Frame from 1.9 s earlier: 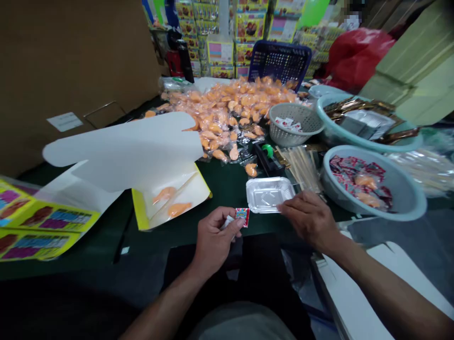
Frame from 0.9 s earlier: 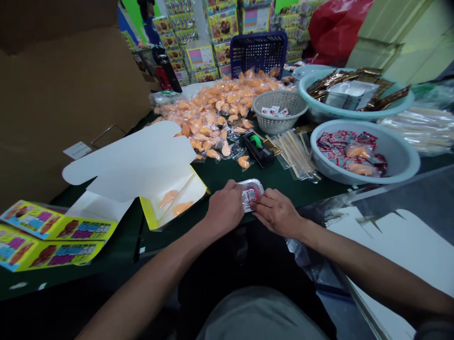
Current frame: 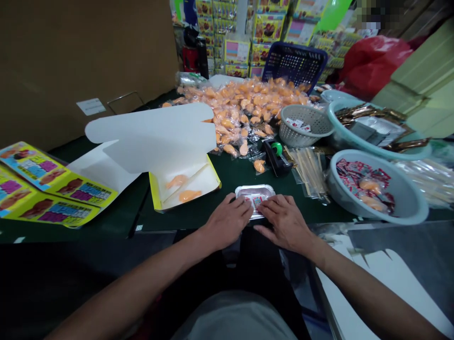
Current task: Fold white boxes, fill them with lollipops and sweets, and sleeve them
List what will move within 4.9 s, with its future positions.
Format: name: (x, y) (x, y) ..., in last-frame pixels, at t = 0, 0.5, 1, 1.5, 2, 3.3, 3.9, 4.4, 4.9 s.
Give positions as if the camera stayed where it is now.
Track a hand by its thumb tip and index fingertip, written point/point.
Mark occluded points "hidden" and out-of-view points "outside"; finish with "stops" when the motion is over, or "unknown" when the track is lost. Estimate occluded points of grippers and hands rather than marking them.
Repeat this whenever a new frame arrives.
foil tray: (255, 200) (240, 208) (238, 208) (239, 206) stops
red and white sweet sachets: (256, 201) (238, 207) stops
dark sweet in clear wrapper: hidden hidden hidden (258, 169) (247, 202) (245, 206) stops
wrapped orange sweet: (260, 166) (256, 161) (238, 182) (238, 182) (238, 182) (253, 169) (255, 164) stops
left hand: (250, 219)/(254, 209) (230, 227)/(237, 217) (228, 227)/(236, 217) (231, 222)/(237, 214) (233, 220)/(239, 212) (228, 226)/(235, 218) (203, 228)/(207, 224) (207, 215)/(207, 216) (204, 215)/(205, 216)
right hand: (257, 226)/(258, 209) (255, 175)/(254, 170) (255, 148)/(255, 149) (255, 172)/(259, 171) (250, 201)/(249, 192) (254, 172)/(255, 169) (277, 197)/(275, 193) (274, 198)/(271, 192) (274, 121)/(272, 123)

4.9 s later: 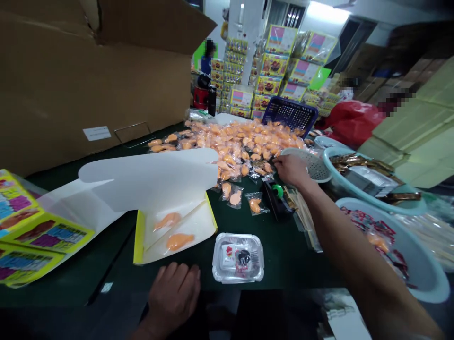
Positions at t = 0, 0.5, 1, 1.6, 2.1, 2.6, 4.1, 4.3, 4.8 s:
foil tray: (238, 258) (238, 258) (238, 258) (238, 258) (238, 258) (238, 258) (242, 247) stops
wrapped orange sweet: hidden hidden (250, 229) outside outside outside (240, 248) stops
left hand: (196, 272)/(198, 272) (194, 277)/(198, 271) (195, 288)/(197, 278) outside outside/(224, 321) (227, 333)/(234, 311) (232, 267)/(250, 250) (236, 275)/(247, 254) (237, 275)/(246, 254)
right hand: (278, 165)/(275, 165) (265, 160)/(268, 159) (263, 237)/(260, 230) (270, 330)/(250, 324) outside/(246, 328) (253, 336)/(250, 328) (334, 198)/(327, 194) (302, 183)/(299, 179) (272, 181)/(268, 180)

